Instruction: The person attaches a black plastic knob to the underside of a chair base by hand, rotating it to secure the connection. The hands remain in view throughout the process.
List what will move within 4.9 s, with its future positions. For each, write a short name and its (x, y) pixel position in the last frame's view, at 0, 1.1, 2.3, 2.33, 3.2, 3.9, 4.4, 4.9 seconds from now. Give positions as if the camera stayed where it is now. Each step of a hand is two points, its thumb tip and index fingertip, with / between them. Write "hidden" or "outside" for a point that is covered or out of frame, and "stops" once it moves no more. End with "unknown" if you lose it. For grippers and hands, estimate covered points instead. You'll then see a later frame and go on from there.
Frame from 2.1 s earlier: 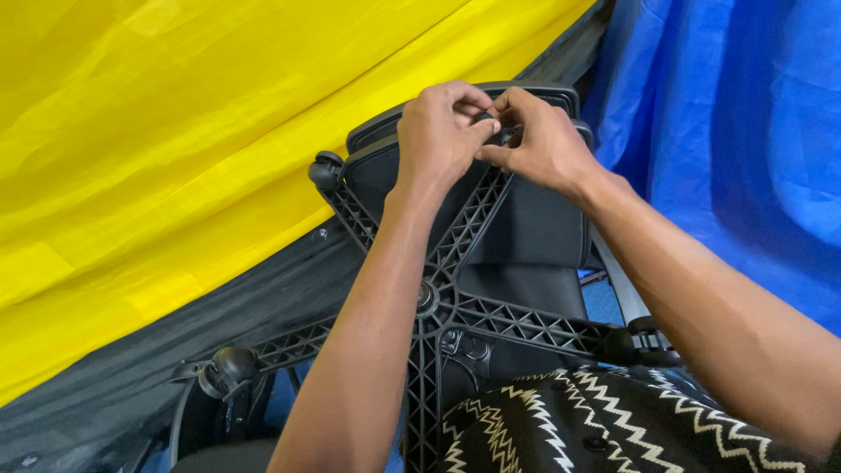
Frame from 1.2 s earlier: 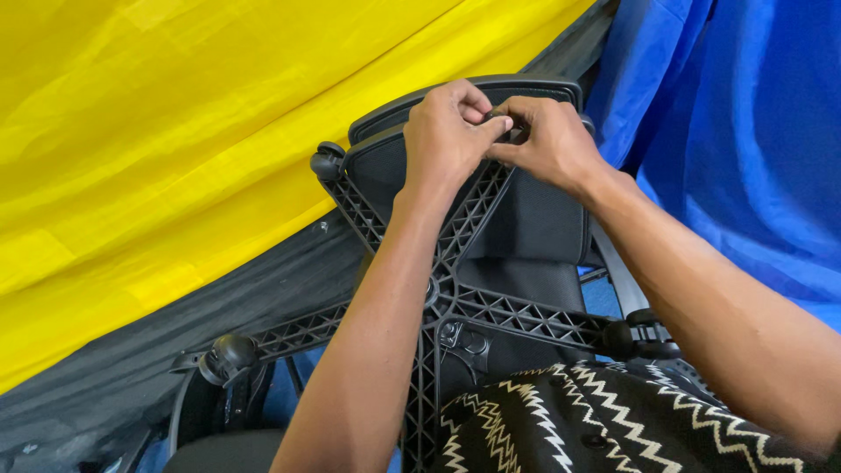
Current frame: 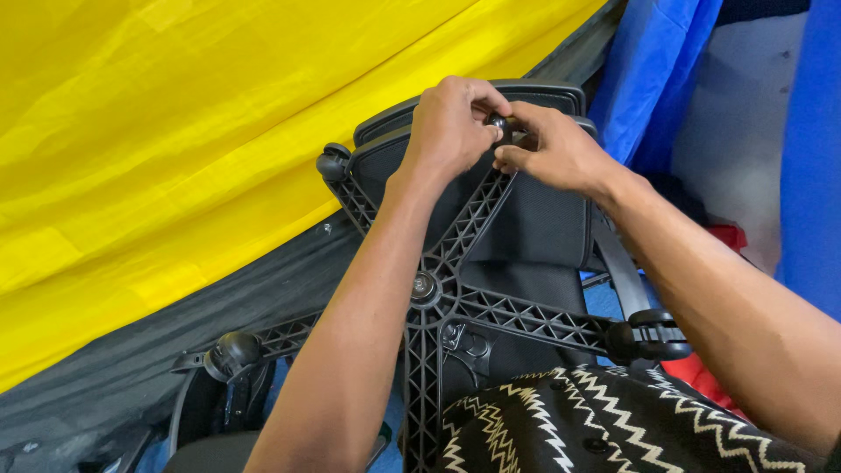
left hand: (500, 130)/(506, 107) (510, 130)/(492, 101) (503, 136)/(509, 107) (502, 135)/(507, 107) (503, 142)/(501, 116) (498, 141)/(512, 114) (491, 143)/(504, 124) (504, 140)/(502, 114)
right hand: (495, 153)/(485, 126) (499, 153)/(507, 142) (493, 158)/(480, 119) (493, 156)/(483, 122) (494, 167)/(490, 129) (496, 156)/(488, 134) (497, 157)/(493, 138) (504, 157)/(496, 125)

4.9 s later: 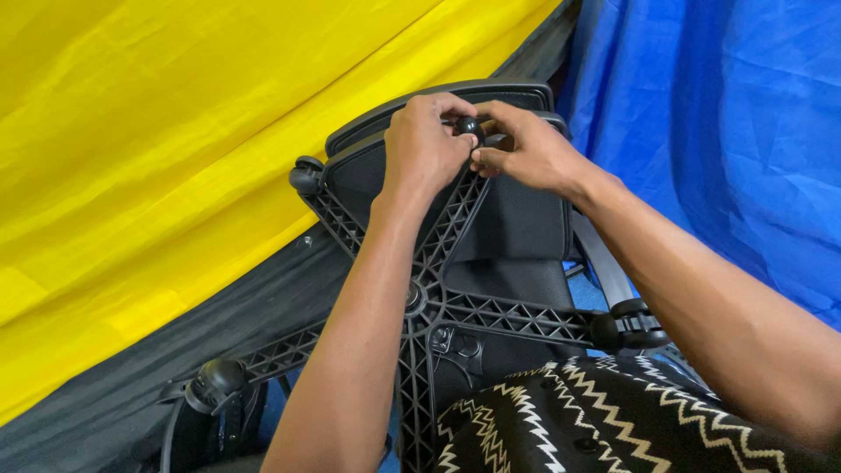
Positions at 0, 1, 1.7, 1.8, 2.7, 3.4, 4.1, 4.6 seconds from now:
black plastic knob: (468, 129) (483, 134) (486, 131) (485, 130) (487, 131) stops
left hand: (474, 138)/(470, 112) (485, 146)/(496, 117) (509, 145)/(498, 115) (505, 136)/(483, 118) (495, 142)/(493, 120) (499, 136)/(507, 108) (497, 133)/(480, 128) (493, 133)/(479, 121)
right hand: (476, 155)/(465, 124) (474, 162)/(463, 126) (484, 157)/(477, 138) (485, 158)/(490, 139) (482, 158)/(475, 139) (484, 152)/(480, 136) (482, 160)/(493, 145) (481, 155)/(494, 143)

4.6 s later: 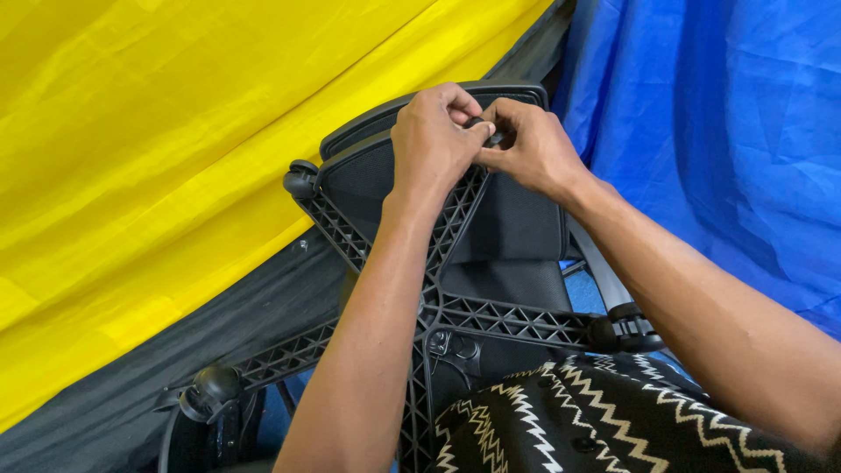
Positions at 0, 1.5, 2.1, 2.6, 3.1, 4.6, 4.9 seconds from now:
black plastic knob: (485, 130) (481, 121) (487, 125) (486, 123) (482, 124) (489, 108) (493, 106)
left hand: (487, 131)/(472, 118) (497, 126)/(478, 106) (491, 126)/(472, 117) (489, 123)/(473, 110) (486, 128)/(473, 112) (499, 110)/(469, 103) (490, 119)/(500, 89)
right hand: (475, 153)/(488, 140) (476, 150)/(473, 127) (480, 147)/(479, 131) (480, 140)/(481, 124) (477, 147)/(485, 127) (471, 140)/(488, 118) (478, 137)/(471, 112)

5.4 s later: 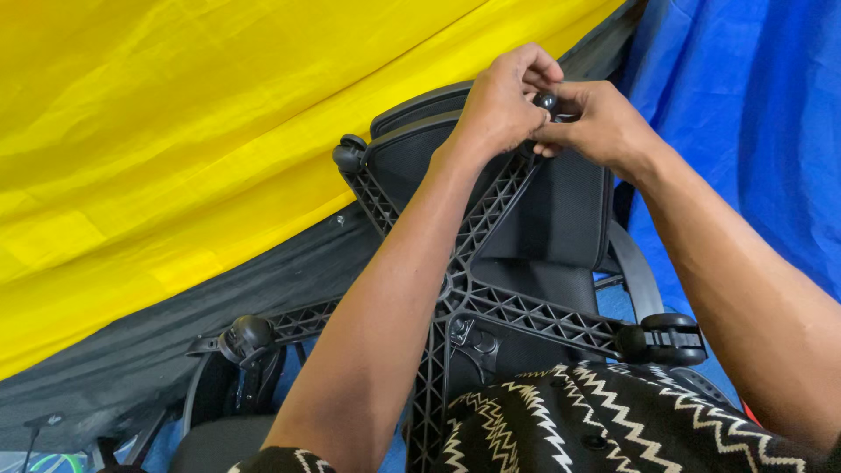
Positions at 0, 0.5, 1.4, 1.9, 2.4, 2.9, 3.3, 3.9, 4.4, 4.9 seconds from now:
black plastic knob: (545, 102) (549, 92) (528, 107) (512, 121) (520, 119) (527, 116) (532, 111) (539, 110) (518, 116) (508, 128)
left hand: (555, 110)/(559, 73) (560, 96)/(541, 80) (525, 116)/(530, 88) (518, 126)/(502, 106) (524, 130)/(522, 101) (521, 123)/(501, 101) (529, 128)/(514, 109) (537, 147)/(533, 101) (525, 138)/(510, 113) (522, 138)/(501, 123)
right hand: (535, 130)/(525, 111) (535, 120)/(525, 101) (520, 129)/(522, 110) (503, 152)/(504, 115) (516, 144)/(518, 109) (528, 129)/(519, 90) (533, 126)/(530, 84) (540, 128)/(534, 94) (524, 129)/(514, 106) (519, 134)/(505, 115)

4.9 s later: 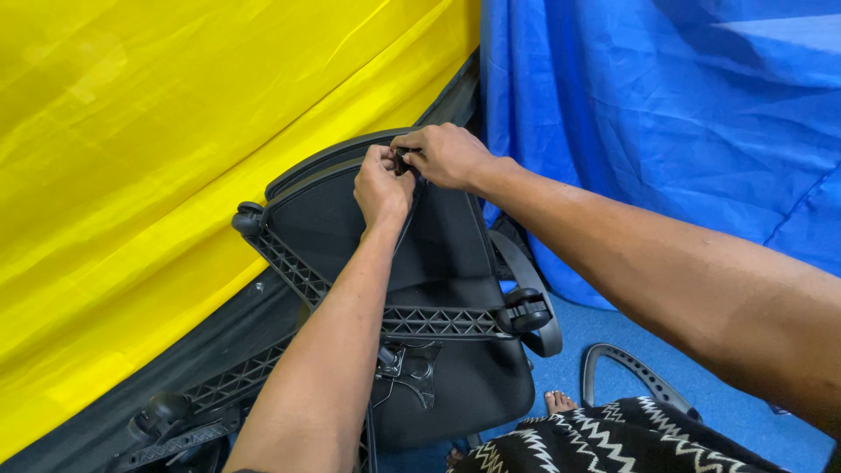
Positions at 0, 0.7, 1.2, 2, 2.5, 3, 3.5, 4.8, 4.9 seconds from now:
black plastic knob: (399, 158) (404, 159) (405, 158) (403, 159) (403, 158) (402, 156) (402, 142) stops
right hand: (405, 159)/(393, 148) (410, 160)/(399, 147) (408, 162)/(393, 147) (414, 163)/(396, 149) (413, 160)/(397, 147) (407, 158)/(394, 146) (415, 146)/(393, 133) (402, 148)/(422, 128) (404, 153)/(398, 121)

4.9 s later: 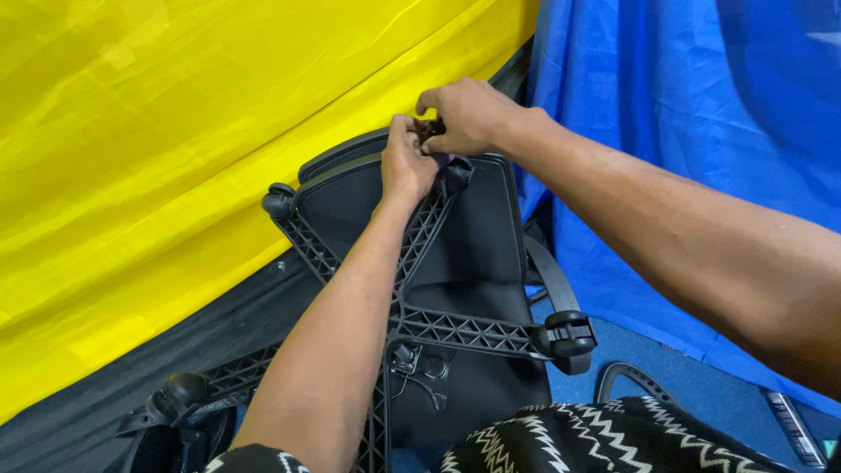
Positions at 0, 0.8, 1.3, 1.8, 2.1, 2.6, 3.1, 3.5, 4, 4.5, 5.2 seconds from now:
left hand: (453, 154)/(424, 133) (453, 155)/(436, 140) (452, 152)/(429, 130) (447, 154)/(425, 135) (443, 155)/(432, 132) (450, 158)/(430, 134) (441, 159)/(415, 148) (443, 163)/(429, 146) (448, 152)/(430, 134) (454, 152)/(438, 131) (453, 164)/(427, 147)
right hand: (430, 145)/(426, 112) (439, 143)/(424, 113) (439, 137)/(427, 123) (424, 143)/(443, 121) (429, 141)/(419, 133) (428, 141)/(430, 123) (414, 138)/(428, 120) (430, 142)/(429, 127) (426, 136)/(433, 121) (439, 137)/(432, 127) (431, 140)/(464, 128)

